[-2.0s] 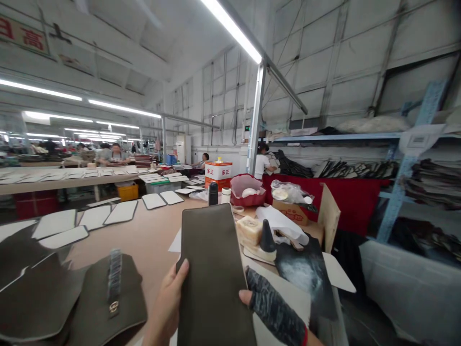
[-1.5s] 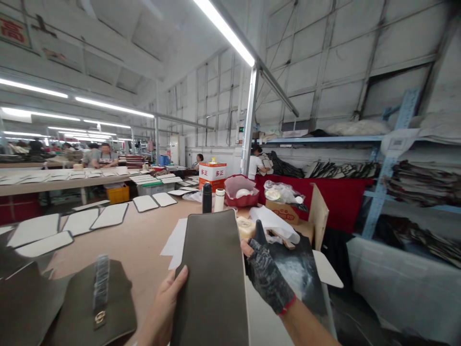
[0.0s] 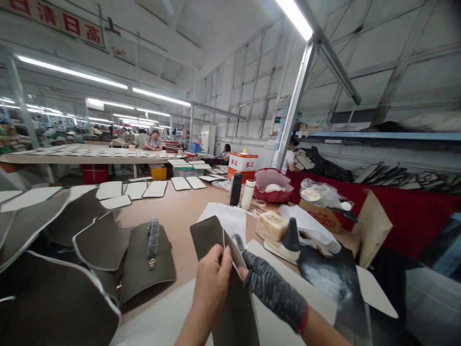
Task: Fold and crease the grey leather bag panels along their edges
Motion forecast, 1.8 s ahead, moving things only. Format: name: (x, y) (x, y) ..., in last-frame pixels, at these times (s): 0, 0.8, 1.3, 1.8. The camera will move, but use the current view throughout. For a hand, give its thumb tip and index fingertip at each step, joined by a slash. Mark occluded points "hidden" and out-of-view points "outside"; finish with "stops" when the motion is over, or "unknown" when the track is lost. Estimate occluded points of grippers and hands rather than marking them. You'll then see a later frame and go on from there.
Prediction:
grey leather bag panel: (227, 284) (223, 280) (252, 274) (254, 278)
left hand: (229, 248)/(227, 268) (219, 238)/(220, 254) (226, 250)/(229, 244) (234, 257)/(240, 259)

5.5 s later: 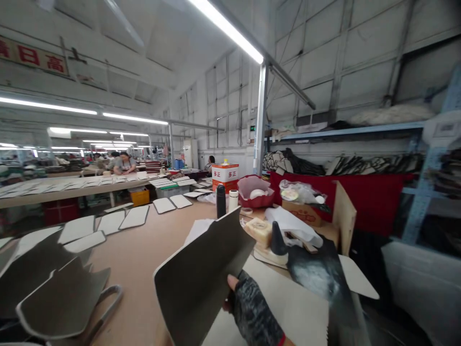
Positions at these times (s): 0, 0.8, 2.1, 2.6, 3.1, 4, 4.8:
grey leather bag panel: (202, 277) (223, 277) hidden hidden hidden hidden hidden
grey leather bag panel: hidden hidden outside outside (221, 332) (222, 331) (232, 315)
left hand: (201, 271)/(201, 259) (207, 269)/(211, 261) outside (148, 308)/(157, 286) (229, 299)/(229, 300) (235, 286)/(224, 299) (220, 281)/(214, 292)
right hand: (228, 274)/(225, 277) (242, 288)/(243, 271) unknown

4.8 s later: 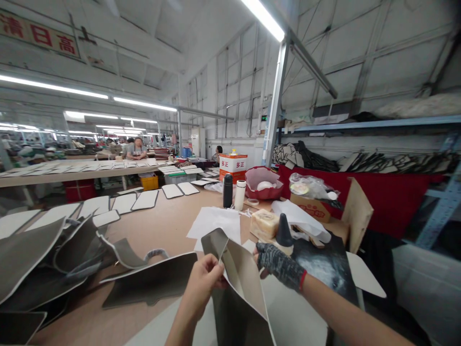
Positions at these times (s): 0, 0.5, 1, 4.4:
grey leather bag panel: (236, 293) (234, 288) (257, 294) hidden
grey leather bag panel: (153, 281) (153, 281) (153, 281) (226, 296)
left hand: (226, 263)/(221, 272) (228, 258)/(223, 273) (224, 271)/(223, 253) (215, 259)/(215, 243)
right hand: (251, 259)/(252, 260) (249, 275)/(248, 271) (267, 242)/(266, 250) (247, 266)/(246, 261)

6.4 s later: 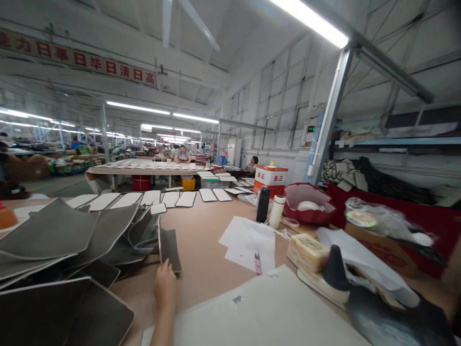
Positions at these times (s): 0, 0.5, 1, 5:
grey leather bag panel: (169, 248) (247, 233) (273, 288) outside
left hand: (172, 265)/(173, 258) (231, 252)/(230, 247) (242, 255)/(241, 253) outside

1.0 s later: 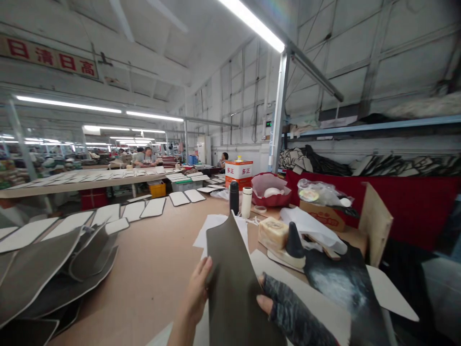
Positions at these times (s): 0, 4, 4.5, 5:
grey leather bag panel: (234, 288) (265, 344) (223, 311) (313, 340)
left hand: (210, 259)/(211, 256) outside outside unknown
right hand: (263, 296)/(257, 277) (260, 333)/(262, 336) (228, 309)/(228, 305) (304, 308)/(290, 297)

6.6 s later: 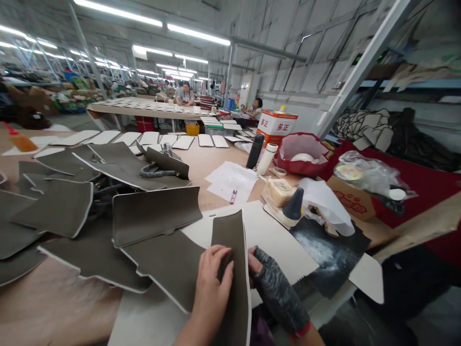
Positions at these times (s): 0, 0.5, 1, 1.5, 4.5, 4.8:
grey leather bag panel: (232, 274) (224, 276) (224, 286) (248, 267) (283, 275) (279, 271)
left hand: (228, 264)/(231, 252) (241, 267)/(232, 267) (232, 259)/(227, 271) (260, 241)/(258, 251) (263, 240)/(261, 248) (267, 242)/(270, 248)
right hand: (243, 253)/(240, 264) (235, 258)/(237, 268) (247, 254)/(247, 262) (281, 264)/(278, 263) (314, 249)/(309, 236) unknown

